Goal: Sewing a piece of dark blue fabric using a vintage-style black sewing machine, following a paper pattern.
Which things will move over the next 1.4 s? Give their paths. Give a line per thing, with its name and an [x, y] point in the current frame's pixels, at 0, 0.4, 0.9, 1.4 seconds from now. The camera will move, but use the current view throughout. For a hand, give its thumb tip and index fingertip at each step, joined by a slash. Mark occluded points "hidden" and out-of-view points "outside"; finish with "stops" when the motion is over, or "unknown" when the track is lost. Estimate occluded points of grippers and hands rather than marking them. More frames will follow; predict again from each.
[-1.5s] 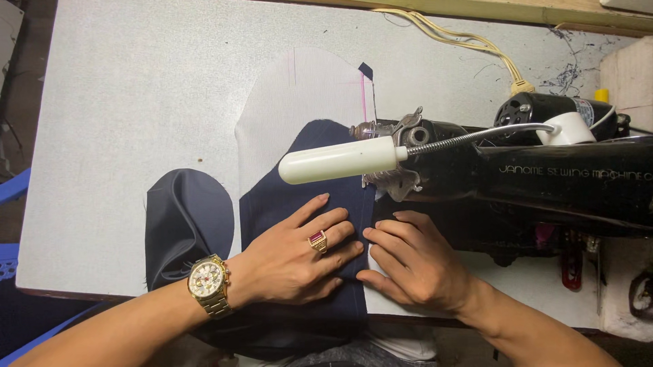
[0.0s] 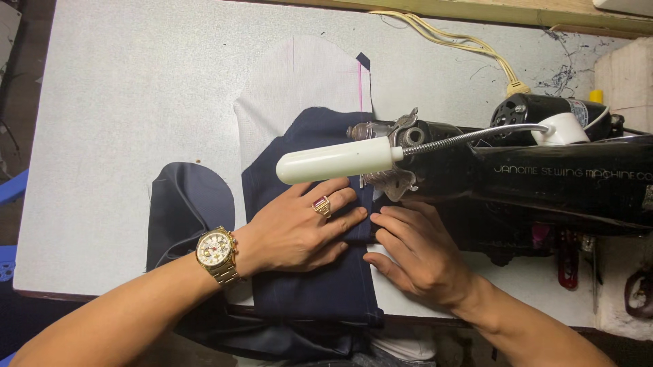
left hand: [348, 245]/[363, 211] [347, 240]/[364, 207] [340, 234]/[365, 204] [340, 235]/[357, 204]

